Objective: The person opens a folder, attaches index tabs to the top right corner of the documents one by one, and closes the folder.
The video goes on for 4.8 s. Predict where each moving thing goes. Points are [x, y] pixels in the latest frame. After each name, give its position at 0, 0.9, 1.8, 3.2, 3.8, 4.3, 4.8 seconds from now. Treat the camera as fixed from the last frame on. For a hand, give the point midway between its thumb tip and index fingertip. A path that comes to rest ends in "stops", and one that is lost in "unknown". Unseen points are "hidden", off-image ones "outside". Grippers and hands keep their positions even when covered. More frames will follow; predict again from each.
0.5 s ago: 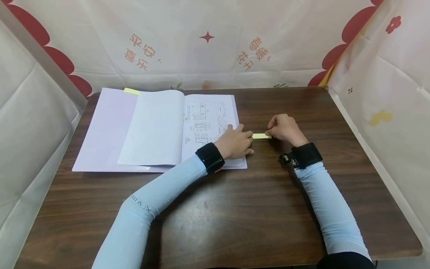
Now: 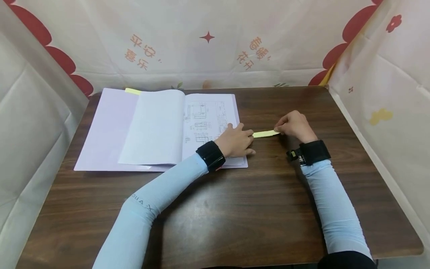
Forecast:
yellow index tab: [273, 132] [288, 123] [246, 100] hidden [230, 98] [234, 97] [234, 97]
left hand: [260, 147] [261, 146] [225, 151] stops
right hand: [284, 128] [293, 123] [247, 103] [235, 97] [238, 96] [250, 94] [240, 142]

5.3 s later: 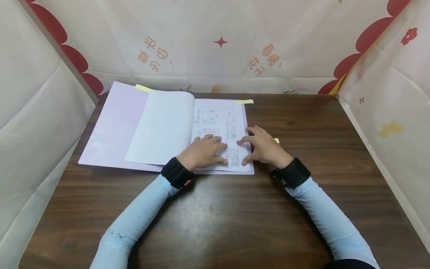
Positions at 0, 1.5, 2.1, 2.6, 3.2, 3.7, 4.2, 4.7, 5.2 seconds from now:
yellow index tab: [245, 102] [174, 57] [146, 92] stops
white page with technical drawing: [220, 132] [181, 117] [164, 128] stops
left hand: [234, 155] [170, 151] [164, 159] [210, 163] [215, 163] [217, 159] [243, 156] [267, 153] [265, 153]
right hand: [247, 153] [247, 152] [245, 152] [247, 149] [269, 143] [272, 141] [276, 139] [277, 137] [283, 133]

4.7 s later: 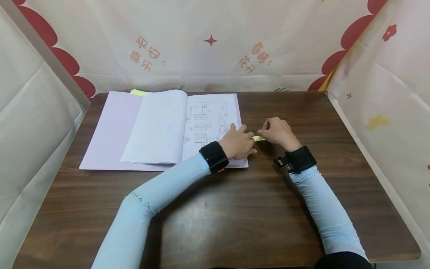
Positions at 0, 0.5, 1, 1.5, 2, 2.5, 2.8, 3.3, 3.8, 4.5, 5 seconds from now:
yellow index tab: hidden [264, 134] [269, 130] [270, 132] [294, 117] [281, 125] [274, 124] [248, 112] hidden hidden hidden
left hand: [259, 148] [258, 148] [257, 149] [257, 148] [260, 149] [256, 146] [235, 143] [223, 149] stops
right hand: [269, 133] [274, 129] [273, 133] [281, 131] [293, 121] [287, 123] [281, 123] [253, 109] [240, 99] [234, 98] [236, 99]

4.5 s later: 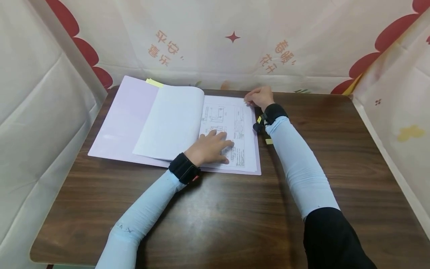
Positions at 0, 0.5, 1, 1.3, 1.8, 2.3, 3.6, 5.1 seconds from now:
pad of yellow index tabs: [269, 141] [269, 141] [269, 141] [269, 141] [279, 150] [291, 143] stops
yellow index tab: hidden hidden [248, 101] [250, 101] [256, 100] [256, 100] [237, 87] [162, 88]
white page with technical drawing: [229, 131] [229, 131] [229, 131] [229, 131] [229, 131] [229, 131] [215, 125] [174, 124]
right hand: [252, 98] [254, 99] [256, 98] [259, 97] [268, 107] [257, 153] [255, 154] [258, 149]

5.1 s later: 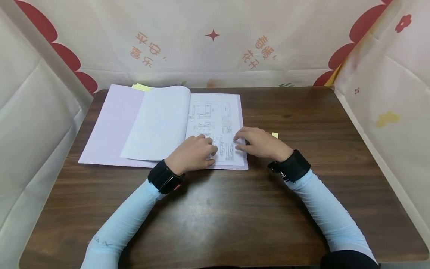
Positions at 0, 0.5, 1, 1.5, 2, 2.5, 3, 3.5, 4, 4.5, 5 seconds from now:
pad of yellow index tabs: [275, 136] [274, 145] [260, 137] [257, 137] [262, 135] stops
yellow index tab: hidden hidden hidden hidden hidden hidden [272, 133] [270, 133] [273, 133] [294, 126] [284, 122]
left hand: [221, 157] [223, 157] [227, 152] [232, 147] [247, 139] [263, 145] stops
right hand: [243, 143] [280, 145] [271, 138] [269, 136] [271, 133] [274, 132] [282, 129] [279, 132] [282, 131] [298, 124] [289, 121]

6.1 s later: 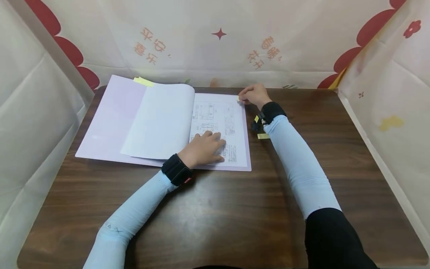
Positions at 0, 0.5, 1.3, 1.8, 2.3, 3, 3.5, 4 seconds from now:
left hand: [231, 151] [231, 152] [231, 152] [231, 152] [230, 152] [231, 152] [196, 136] [92, 129]
right hand: [247, 96] [245, 97] [245, 97] [245, 97] [251, 94] [243, 132] [242, 143] [242, 143]

